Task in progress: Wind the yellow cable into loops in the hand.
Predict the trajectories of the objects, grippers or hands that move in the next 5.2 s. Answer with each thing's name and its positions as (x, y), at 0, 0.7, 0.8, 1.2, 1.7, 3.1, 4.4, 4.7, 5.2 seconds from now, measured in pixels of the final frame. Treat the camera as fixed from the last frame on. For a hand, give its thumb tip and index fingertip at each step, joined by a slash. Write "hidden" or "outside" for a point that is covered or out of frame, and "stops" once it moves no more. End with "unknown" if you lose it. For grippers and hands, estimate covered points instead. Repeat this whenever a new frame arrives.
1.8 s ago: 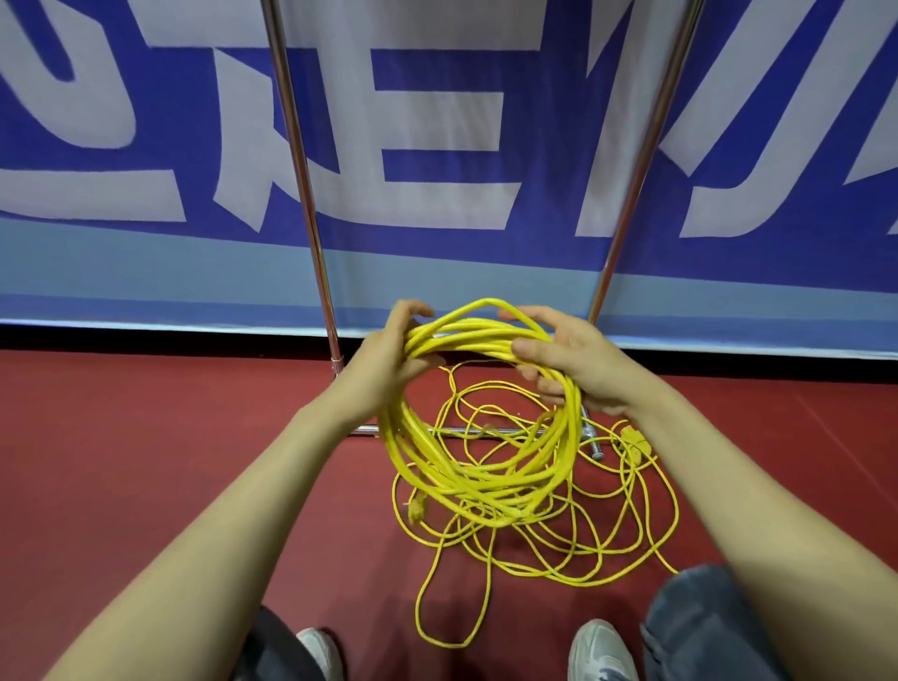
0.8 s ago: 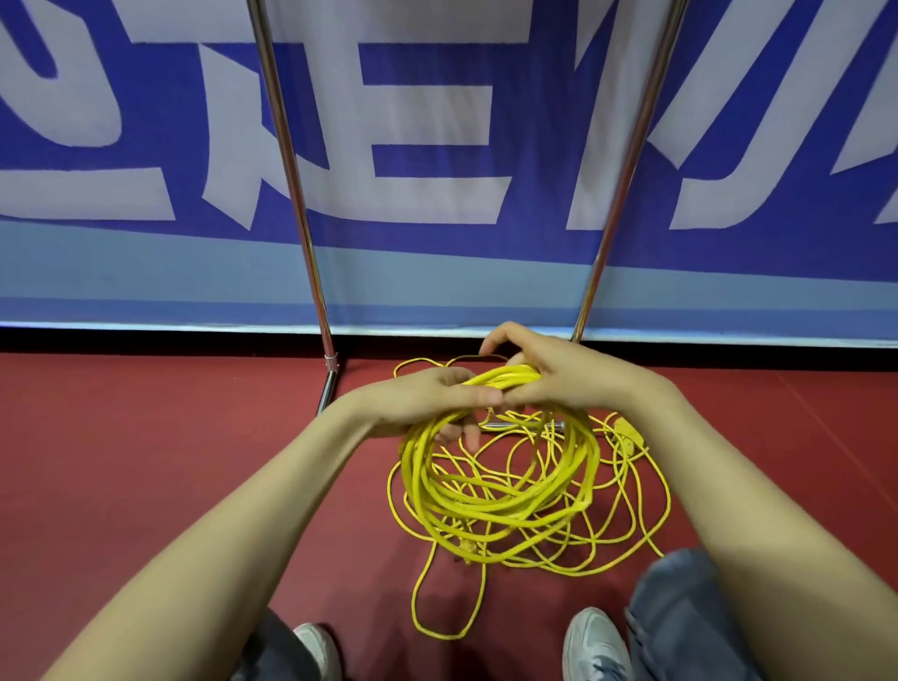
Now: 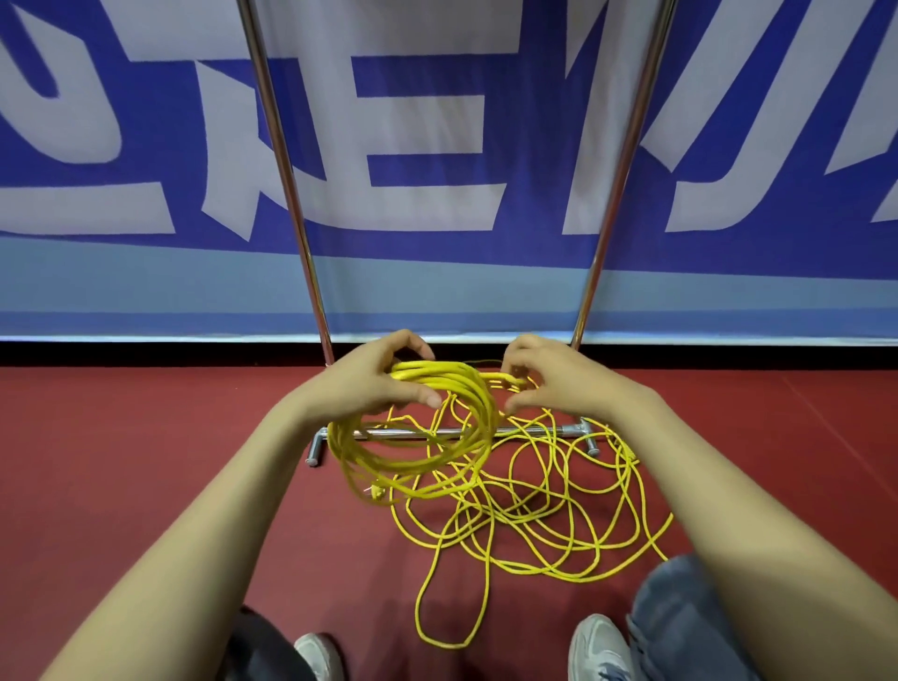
yellow extension cable: (449, 449) (448, 422) (448, 420) (444, 430) (453, 441) (430, 421) (434, 411) (434, 378) (433, 385)
left hand: (445, 399)/(435, 362) (384, 299)/(368, 290) (391, 301)/(366, 292) (399, 331)/(385, 303) (396, 320)/(378, 305) (327, 281)/(303, 283) (351, 294)/(327, 295) (305, 254)/(303, 270) (308, 258)/(312, 274)
right hand: (501, 407)/(509, 384) (502, 395)/(502, 394) (513, 364)/(513, 382) (506, 379)/(500, 338) (468, 399)/(467, 368) (495, 343)/(476, 400) (583, 330)/(578, 354) (515, 411)/(530, 418) (539, 364)/(539, 370)

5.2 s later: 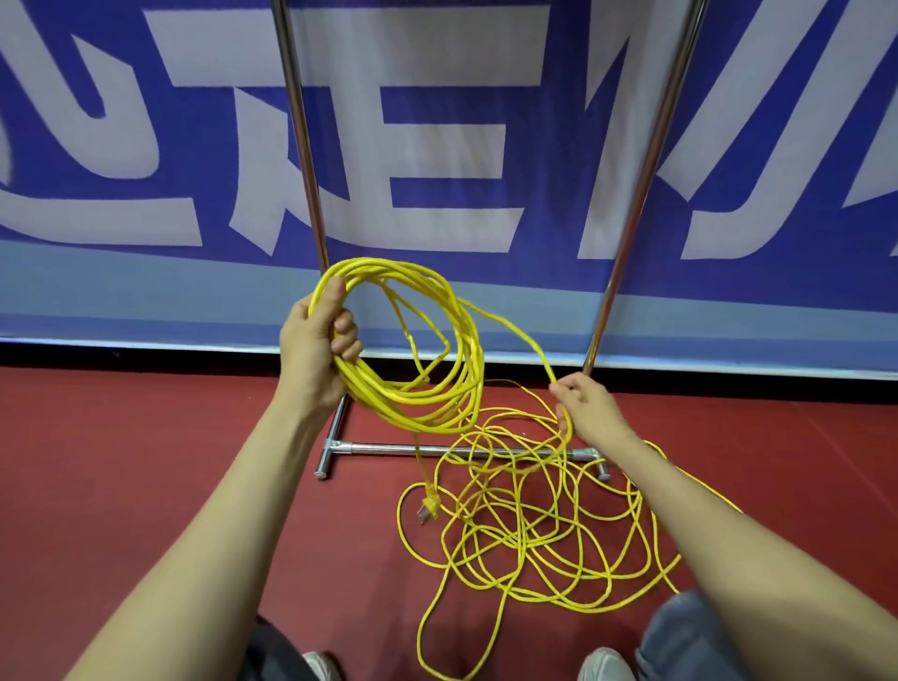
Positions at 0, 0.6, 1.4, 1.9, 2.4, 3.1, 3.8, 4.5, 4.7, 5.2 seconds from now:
yellow extension cable: (449, 404) (410, 413) (432, 436) (467, 462) (464, 478) (452, 469) (440, 451) (450, 474) (459, 474) (476, 473)
left hand: (335, 277)/(338, 293) (354, 300)/(326, 322) (418, 327)/(411, 348) (444, 336)/(441, 369) (486, 358)/(454, 370) (427, 339)/(413, 359) (389, 323)/(376, 342) (459, 385)/(425, 378) (471, 452)/(449, 407) (476, 438)/(479, 409)
right hand: (553, 387)/(553, 393) (482, 446)/(427, 439) (439, 414)/(438, 409) (441, 383)/(486, 392) (475, 355)/(492, 343) (547, 342)/(545, 336) (580, 330)/(569, 336) (556, 356)/(549, 349) (552, 338)/(543, 334) (523, 379)/(500, 377)

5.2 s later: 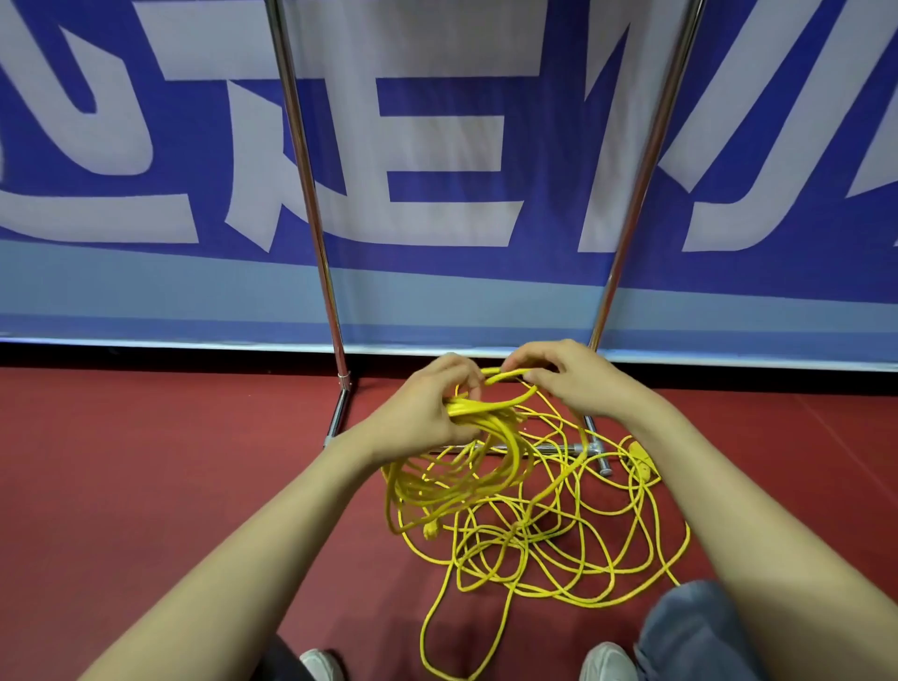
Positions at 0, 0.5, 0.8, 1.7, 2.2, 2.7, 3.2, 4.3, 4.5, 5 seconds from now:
yellow extension cable: (477, 470) (487, 477) (478, 470) (489, 472) (478, 463) (495, 478) (493, 481) (469, 459) (464, 455) (468, 433)
left hand: (477, 435)/(479, 405) (479, 400)/(455, 374) (454, 385)/(438, 356) (475, 384)/(445, 340) (467, 413)/(470, 310) (480, 394)/(449, 310) (471, 382)/(448, 344) (439, 365)/(429, 306) (406, 353)/(414, 307) (399, 316)/(386, 289)
right hand: (524, 375)/(500, 373) (528, 408)/(519, 373) (545, 334)/(552, 340) (522, 379)/(528, 357) (519, 355)/(512, 355) (493, 406)/(490, 360) (499, 397)/(503, 386) (506, 471)/(493, 382) (497, 461)/(491, 358) (481, 458)/(500, 385)

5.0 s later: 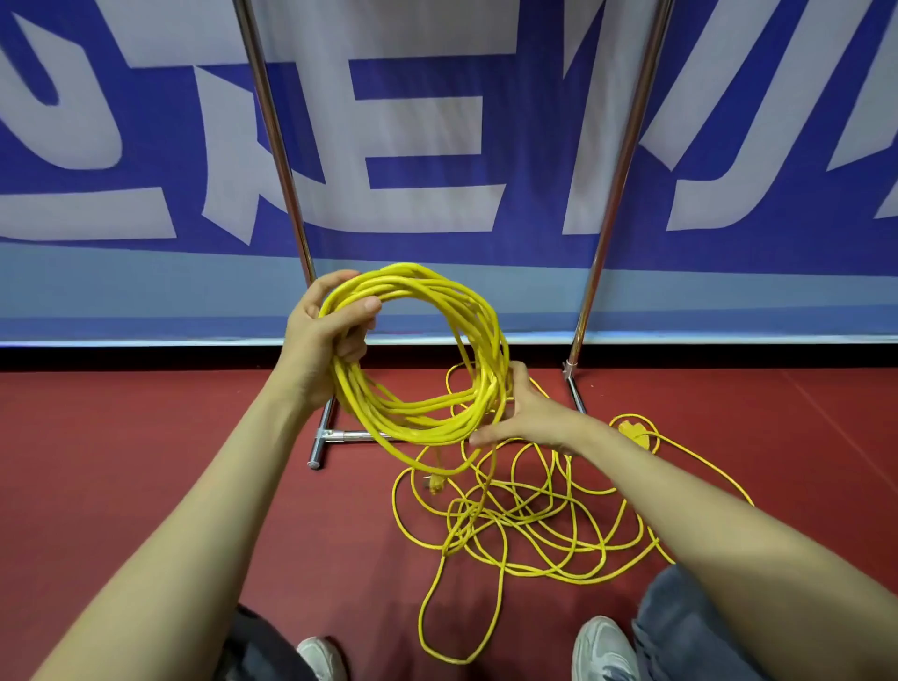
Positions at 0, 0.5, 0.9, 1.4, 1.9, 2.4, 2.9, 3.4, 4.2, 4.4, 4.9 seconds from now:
yellow extension cable: (452, 418) (435, 433) (440, 376) (408, 357) (410, 404) (423, 396) (430, 423) (451, 431) (437, 405) (434, 422) (457, 444)
left hand: (376, 303)/(363, 277) (363, 305)/(357, 303) (311, 252)/(324, 265) (295, 260)/(292, 281) (371, 297)/(354, 315) (372, 300)/(353, 318) (386, 312)/(369, 333) (424, 312)/(404, 328) (416, 322)/(379, 300) (441, 346)/(414, 323) (434, 353)/(414, 326)
right hand: (466, 442)/(485, 370) (546, 347)/(540, 360) (520, 417)/(525, 430) (494, 389)/(494, 383) (418, 373)/(397, 355) (450, 426)/(441, 418) (444, 402)/(419, 387) (445, 374)/(443, 349) (492, 345)/(490, 345) (491, 322)/(484, 321) (465, 388)/(480, 355)

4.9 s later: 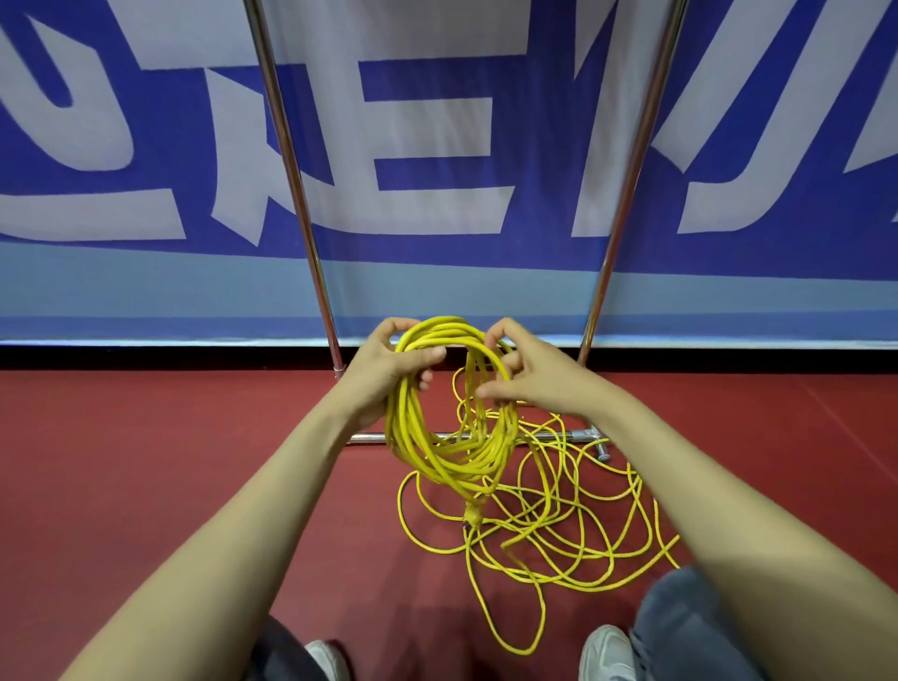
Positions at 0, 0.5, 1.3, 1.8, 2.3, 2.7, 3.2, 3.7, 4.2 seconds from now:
yellow extension cable: (466, 449) (474, 477) (459, 455) (473, 403) (449, 354) (414, 351) (444, 395) (482, 430) (476, 446)
left hand: (443, 356)/(423, 330) (457, 384)/(438, 363) (419, 341)/(441, 307) (353, 279)/(368, 246) (317, 251)/(323, 236) (330, 266)/(321, 255) (403, 310)/(395, 303) (447, 328)/(443, 315) (461, 348)/(461, 337)
right hand: (474, 393)/(490, 359) (515, 315)/(522, 329) (557, 331)/(563, 349) (553, 409)/(562, 407) (540, 451)/(537, 449) (495, 418)/(468, 397) (452, 427)/(433, 394) (449, 382)/(498, 382) (477, 338)/(499, 335)

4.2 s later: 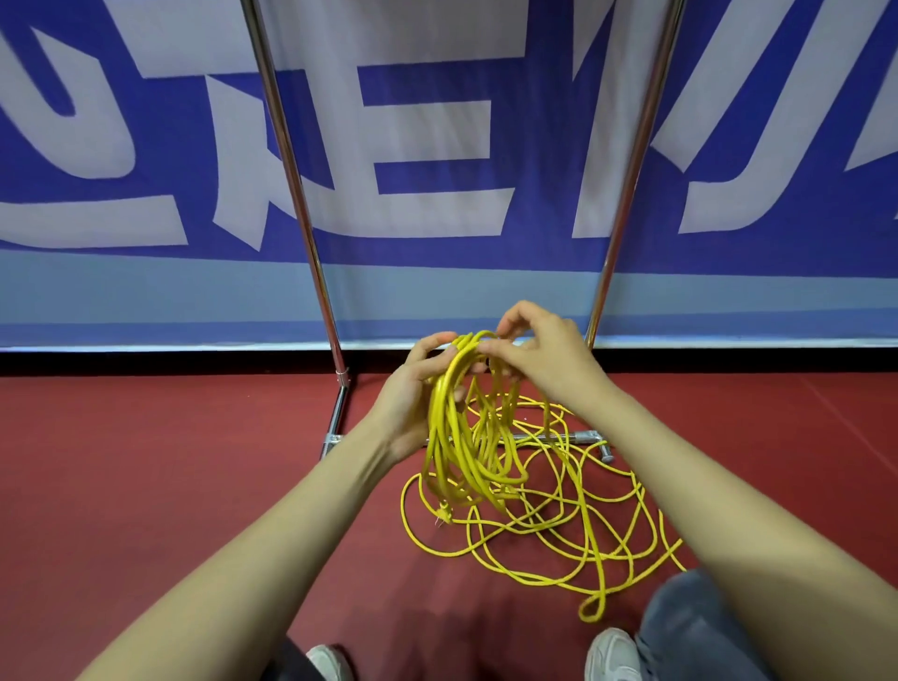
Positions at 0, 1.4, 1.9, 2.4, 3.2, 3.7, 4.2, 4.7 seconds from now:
yellow extension cable: (477, 449) (472, 419) (440, 372) (416, 370) (413, 387) (443, 417) (475, 434) (472, 462)
left hand: (461, 351)/(461, 340) (394, 303)/(420, 268) (337, 283)/(344, 249) (343, 293)/(338, 266) (362, 307)/(345, 289) (416, 323)/(410, 302) (450, 339)/(458, 316) (479, 362)/(502, 355)
right hand: (478, 341)/(499, 338) (573, 407)/(570, 408) (570, 416)/(566, 408) (493, 411)/(468, 400) (477, 399)/(442, 389) (453, 389)/(459, 364) (457, 372)/(514, 366) (484, 354)/(497, 340)

